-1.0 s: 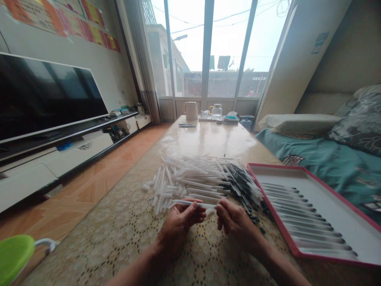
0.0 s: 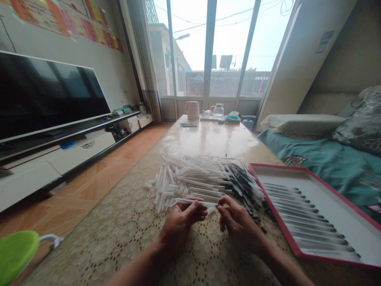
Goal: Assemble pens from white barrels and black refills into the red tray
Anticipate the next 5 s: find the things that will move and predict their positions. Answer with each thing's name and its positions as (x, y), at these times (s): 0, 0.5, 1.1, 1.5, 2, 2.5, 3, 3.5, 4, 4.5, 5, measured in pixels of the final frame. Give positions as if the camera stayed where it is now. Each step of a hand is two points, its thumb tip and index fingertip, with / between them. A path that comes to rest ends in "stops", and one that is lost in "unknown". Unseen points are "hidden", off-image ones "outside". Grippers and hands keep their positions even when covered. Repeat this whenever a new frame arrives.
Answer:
white pen barrel: (196, 203) (198, 203) (222, 182) (220, 186) (210, 201) (216, 198) (210, 204) (208, 205) (206, 210) (210, 216) (256, 169)
translucent pen cap: (211, 211) (211, 211) (211, 211) (201, 209) (192, 200) (193, 199) (193, 201) (193, 200) hidden hidden hidden
left hand: (200, 202)/(202, 202) (201, 203)/(204, 204) (211, 224)/(220, 213) (203, 209)/(204, 206) (191, 195)/(190, 196) (196, 199)/(196, 196) (195, 199)/(195, 198) (195, 198)/(195, 199) (204, 207)/(201, 208) (207, 214)/(206, 213) (201, 201)/(198, 195)
right hand: (217, 206)/(218, 214) (220, 205)/(223, 221) (231, 196)/(227, 195) (230, 200)/(226, 199) (221, 209)/(218, 210) (223, 206)/(221, 210) (223, 211)/(223, 216) (222, 212)/(222, 216) (218, 216)/(219, 223) (217, 218)/(219, 235) (262, 178)/(256, 175)

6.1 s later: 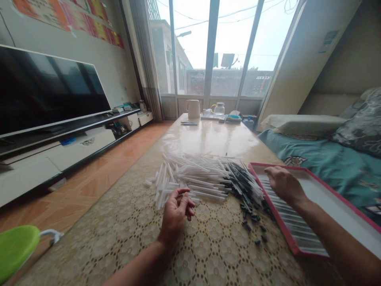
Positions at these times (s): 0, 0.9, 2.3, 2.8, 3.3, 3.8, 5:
white pen barrel: (208, 196) (195, 200) (185, 195) (189, 195) (191, 199) (191, 199) (193, 201)
left hand: (190, 193)/(189, 192) (202, 202)/(204, 199) (188, 193)/(190, 194) (191, 196)/(194, 193) (193, 199)/(196, 197) (194, 199)/(197, 197) (196, 198)/(200, 198)

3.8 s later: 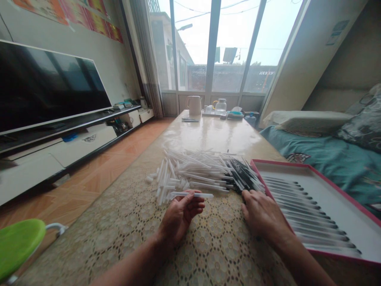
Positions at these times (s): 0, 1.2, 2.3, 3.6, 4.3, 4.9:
left hand: (195, 195)/(198, 193) (197, 194)/(201, 194) (202, 196)/(206, 198) stops
right hand: (247, 204)/(243, 199) (218, 202)/(222, 202) (219, 199)/(222, 216) (216, 199)/(218, 213) (219, 197)/(218, 210) (219, 202)/(220, 219)

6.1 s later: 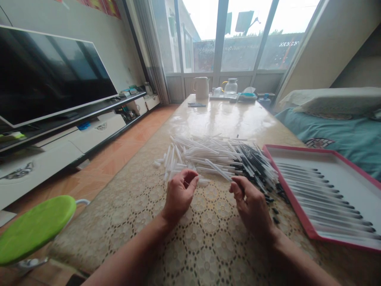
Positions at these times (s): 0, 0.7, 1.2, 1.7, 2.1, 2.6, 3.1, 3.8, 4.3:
white pen barrel: (219, 171) (219, 175) (219, 174) (219, 175) (217, 183) (213, 186) (214, 189) (219, 192) (292, 142)
translucent pen cap: hidden hidden (197, 183) (197, 174) (198, 177) (199, 183) hidden hidden hidden
left hand: (200, 178)/(199, 176) (196, 179)/(201, 168) (197, 187)/(200, 184) (199, 175)/(198, 169) (198, 174)/(194, 175) (204, 180)/(201, 181) (209, 185)/(209, 186) (214, 189)/(213, 187) (206, 179)/(201, 172)
right hand: (232, 185)/(228, 183) (231, 186)/(229, 184) (234, 186)/(230, 184) (234, 188)/(230, 182) (234, 194)/(230, 191) (227, 191)/(225, 191) (225, 193)/(226, 197) (226, 194)/(228, 206) (306, 155)/(299, 153)

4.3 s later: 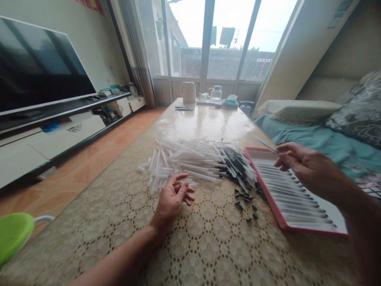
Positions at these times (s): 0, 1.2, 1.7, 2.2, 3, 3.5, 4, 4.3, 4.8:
white pen barrel: (266, 145) (267, 164) stops
white pen barrel: (205, 177) (204, 178) (188, 186) (185, 183) (177, 180) (173, 178) (175, 178) (184, 181) (181, 181)
black ink refill: hidden hidden hidden hidden (243, 164) (214, 174) (208, 175) (210, 180) hidden
left hand: (192, 182)/(188, 176) (192, 184)/(192, 184) (193, 185)/(198, 182) (189, 181)/(194, 183) (179, 178)/(184, 181) (176, 177)/(180, 179) (180, 178)/(182, 176) (186, 181)/(190, 179) (184, 182)/(187, 180)
right hand: (278, 157)/(272, 154) (217, 181)/(215, 180) (212, 188)/(211, 188) (229, 174)/(233, 173) (253, 164)/(253, 164) (237, 171)/(236, 173) (230, 174)/(228, 175) (221, 179)/(217, 178) (225, 177)/(222, 179)

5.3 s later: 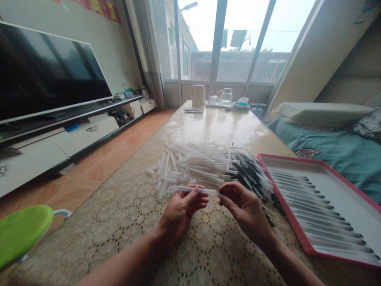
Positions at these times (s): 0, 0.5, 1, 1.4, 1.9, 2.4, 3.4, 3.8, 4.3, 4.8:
white pen barrel: (194, 190) (196, 191) (196, 191) (197, 192) (198, 193) (197, 192) (203, 191) (213, 183) (220, 180) (211, 191)
translucent pen cap: hidden hidden hidden hidden hidden hidden hidden (200, 189) (200, 199) (194, 186)
left hand: (200, 189)/(203, 189) (203, 190)/(205, 190) (203, 191)/(206, 191) (203, 192)/(206, 192) (204, 193)/(207, 192) (204, 192)/(207, 192) (200, 189)/(200, 188) (203, 193)/(201, 182) (202, 202)/(207, 198) (195, 184)/(194, 186)
right hand: (219, 196)/(219, 193) (218, 196)/(217, 196) (219, 197)/(219, 202) (220, 198)/(220, 203) (221, 196)/(222, 209) (220, 197)/(220, 205) (225, 192)/(227, 209) (224, 195)/(220, 195) (229, 192)/(225, 190) (230, 200)/(225, 199)

